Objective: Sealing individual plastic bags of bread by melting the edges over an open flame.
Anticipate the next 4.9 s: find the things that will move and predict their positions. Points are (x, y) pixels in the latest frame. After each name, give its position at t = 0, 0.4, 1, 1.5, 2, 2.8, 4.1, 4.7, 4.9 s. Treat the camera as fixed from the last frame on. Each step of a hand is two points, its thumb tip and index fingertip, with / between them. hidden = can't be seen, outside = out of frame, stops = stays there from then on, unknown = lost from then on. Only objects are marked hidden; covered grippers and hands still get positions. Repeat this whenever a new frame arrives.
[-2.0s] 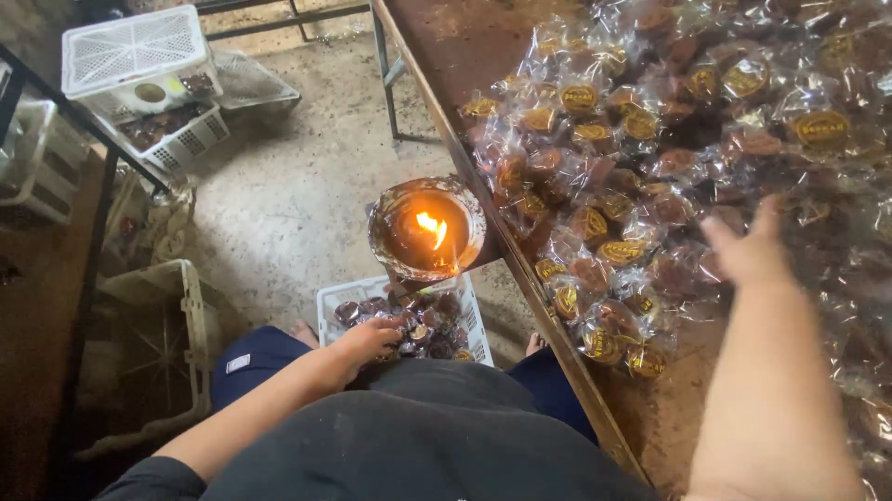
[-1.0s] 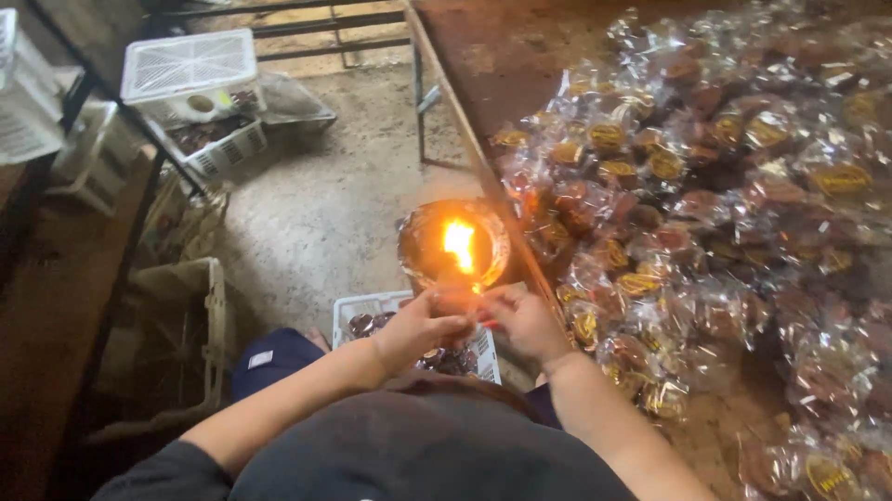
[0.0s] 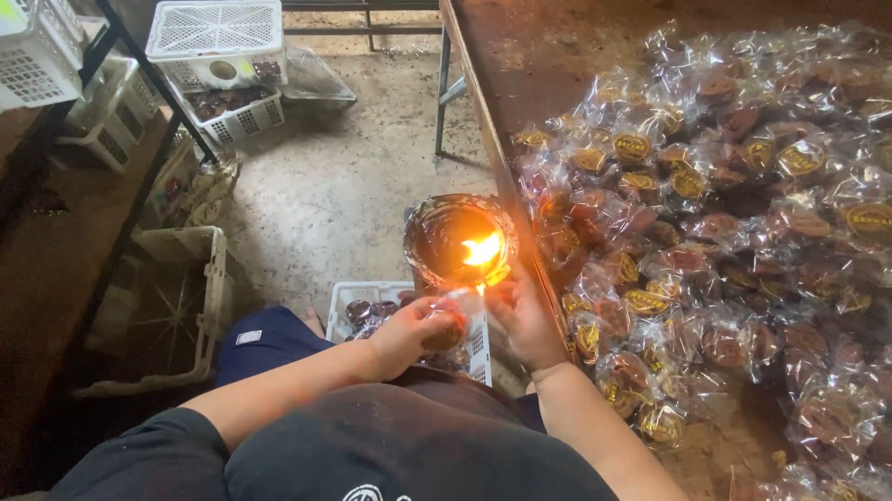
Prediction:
bread in clear plastic bag: (445, 321) (466, 339) (472, 304) (468, 321) hidden hidden hidden hidden hidden
bread in clear plastic bag: hidden hidden hidden hidden (599, 284) (462, 319) (476, 313) (446, 326) hidden
left hand: (456, 317)/(457, 304) (465, 315)/(467, 309) (470, 307)/(465, 300) (465, 334)/(473, 318) (436, 339)/(435, 313) (465, 322)/(465, 302) (468, 317)/(462, 313) (435, 342)/(439, 314) (443, 344)/(434, 312)
right hand: (487, 304)/(502, 266) (463, 312)/(464, 306) (483, 295)/(478, 294) (471, 309)/(482, 311) (576, 305)/(590, 284) (471, 305)/(472, 303) (481, 294)/(479, 297) (502, 294)/(513, 284) (558, 284)/(583, 265)

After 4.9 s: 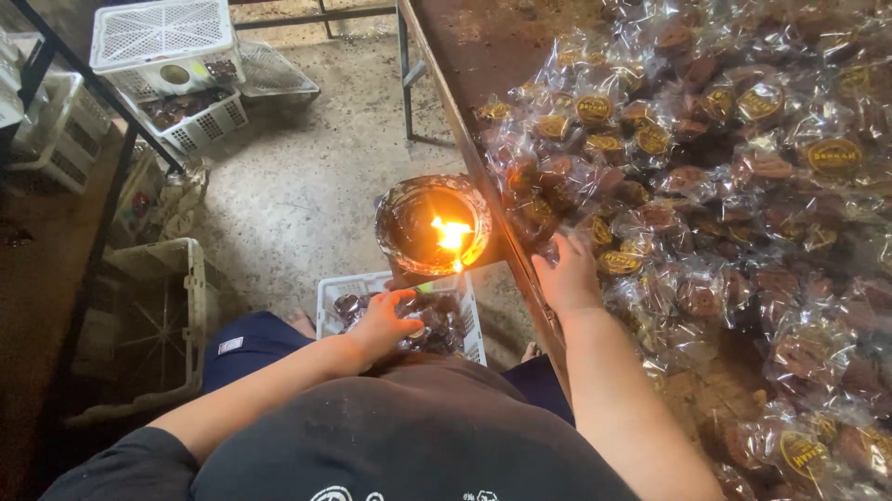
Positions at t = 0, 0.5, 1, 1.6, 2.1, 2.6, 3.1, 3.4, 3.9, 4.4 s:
bread in clear plastic bag: (560, 246) (548, 240) (425, 293) (423, 300) (440, 316) (437, 311) (444, 281) (441, 279) (441, 305) hidden
left hand: (424, 326)/(414, 296) (430, 314)/(427, 299) (431, 303)/(431, 286) (431, 296)/(426, 276) (446, 296)/(442, 292) (432, 287)/(431, 283) (447, 270)/(440, 273) (453, 278)/(443, 275) (438, 323)/(446, 305) (427, 335)/(427, 311)
right hand: (531, 254)/(554, 232) (536, 236)/(553, 224) (459, 272)/(458, 281) (451, 284)/(457, 284) (446, 290)/(446, 289) (439, 294)/(435, 294) (460, 273)/(458, 266) (462, 273)/(459, 269) (446, 303)/(451, 289) (515, 280)/(544, 260)

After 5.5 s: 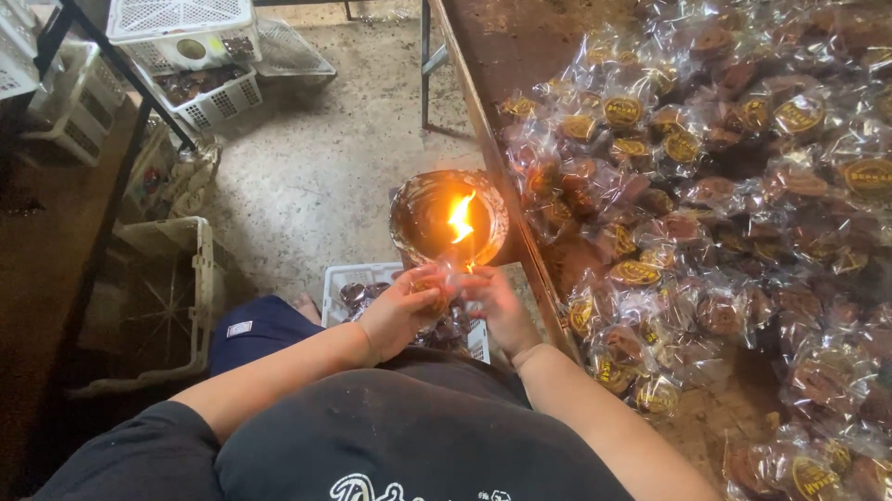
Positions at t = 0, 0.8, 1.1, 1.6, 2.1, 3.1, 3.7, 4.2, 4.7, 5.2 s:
bread in clear plastic bag: (438, 289) (447, 308) (469, 292) (461, 307) (450, 310) hidden hidden hidden hidden hidden
bread in clear plastic bag: (619, 239) (619, 239) (619, 239) (619, 239) (619, 239) (445, 317) (446, 309) (451, 314) (467, 289) (462, 314)
left hand: (443, 295)/(441, 270) (443, 279)/(444, 282) (458, 298)/(449, 278) (456, 309)/(451, 296) (449, 324)/(452, 310) (442, 303)/(446, 284) (453, 301)/(455, 278) (435, 277)/(436, 275) (460, 302)/(460, 294) (448, 327)/(457, 306)
right hand: (470, 283)/(470, 271) (442, 302)/(444, 290) (481, 272)/(474, 274) (469, 274)/(471, 286) (478, 285)/(482, 272) (461, 304)/(458, 308) (469, 287)/(466, 294) (450, 304)/(451, 292) (479, 275)/(475, 276) (462, 297)/(471, 285)

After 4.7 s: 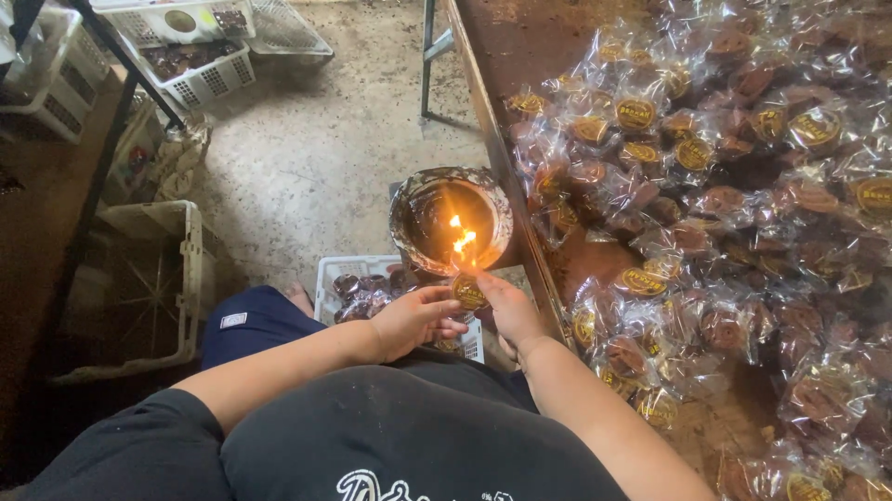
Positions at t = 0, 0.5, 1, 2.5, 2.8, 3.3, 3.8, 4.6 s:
bread in clear plastic bag: (470, 291) (464, 317) hidden hidden hidden hidden hidden hidden
bread in clear plastic bag: (604, 302) (604, 302) hidden (441, 295) (462, 319) (468, 294) (452, 305) hidden
left hand: (462, 304)/(461, 295) (449, 329)/(459, 308) (428, 324)/(419, 297) (452, 298)/(445, 279) (458, 294)/(458, 289) (457, 297)/(451, 276) (445, 317)/(447, 298) (429, 328)/(417, 289)
right hand: (482, 277)/(478, 277) (464, 299)/(473, 286) (563, 280)/(581, 268) (466, 284)/(459, 279) (460, 288)/(464, 279) (468, 273)/(470, 276) (459, 285)/(462, 303) (574, 254)/(597, 236)

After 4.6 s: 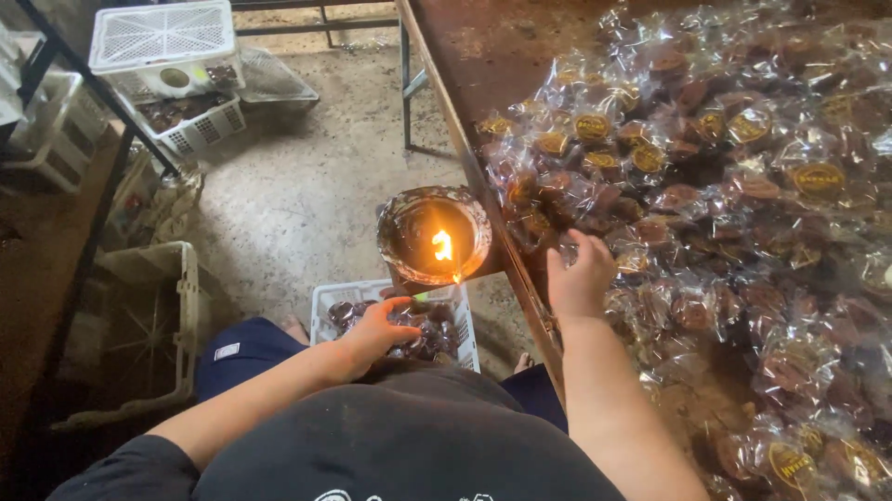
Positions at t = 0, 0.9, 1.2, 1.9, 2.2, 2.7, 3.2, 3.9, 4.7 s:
bread in clear plastic bag: hidden (420, 298) (415, 324) (421, 300) (439, 280) (433, 294) (422, 322) hidden hidden
bread in clear plastic bag: (562, 316) (562, 316) (562, 316) (562, 316) (562, 316) (562, 316) (562, 316) (565, 299) (431, 302)
left hand: (418, 333)/(405, 300) (438, 330)/(425, 276) (436, 310)/(433, 298) (416, 283)/(418, 285) (436, 306)/(431, 293) (437, 316)/(430, 300) (417, 338)/(417, 312) (424, 317)/(425, 303) (453, 316)/(457, 305)
right hand: (547, 254)/(566, 236) (467, 294)/(469, 263) (435, 306)/(434, 296) (436, 309)/(436, 302) (457, 280)/(455, 283) (445, 285)/(449, 299) (461, 287)/(464, 279) (546, 276)/(559, 269) (441, 318)/(444, 289)

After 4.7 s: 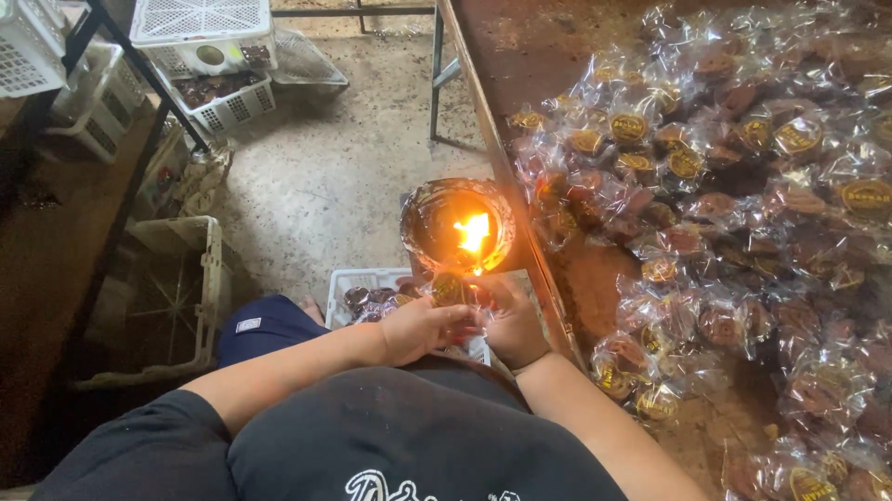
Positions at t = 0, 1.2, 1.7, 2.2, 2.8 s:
bread in clear plastic bag: (450, 292) (467, 320) (475, 294) (470, 296) (456, 313)
left hand: (471, 308)/(475, 297) (463, 284)/(464, 291) (459, 288)/(458, 279) (466, 307)/(461, 296) (440, 322)/(446, 310)
right hand: (459, 309)/(465, 280) (458, 297)/(466, 290) (479, 273)/(478, 277) (477, 273)/(475, 286) (473, 284)/(474, 284)

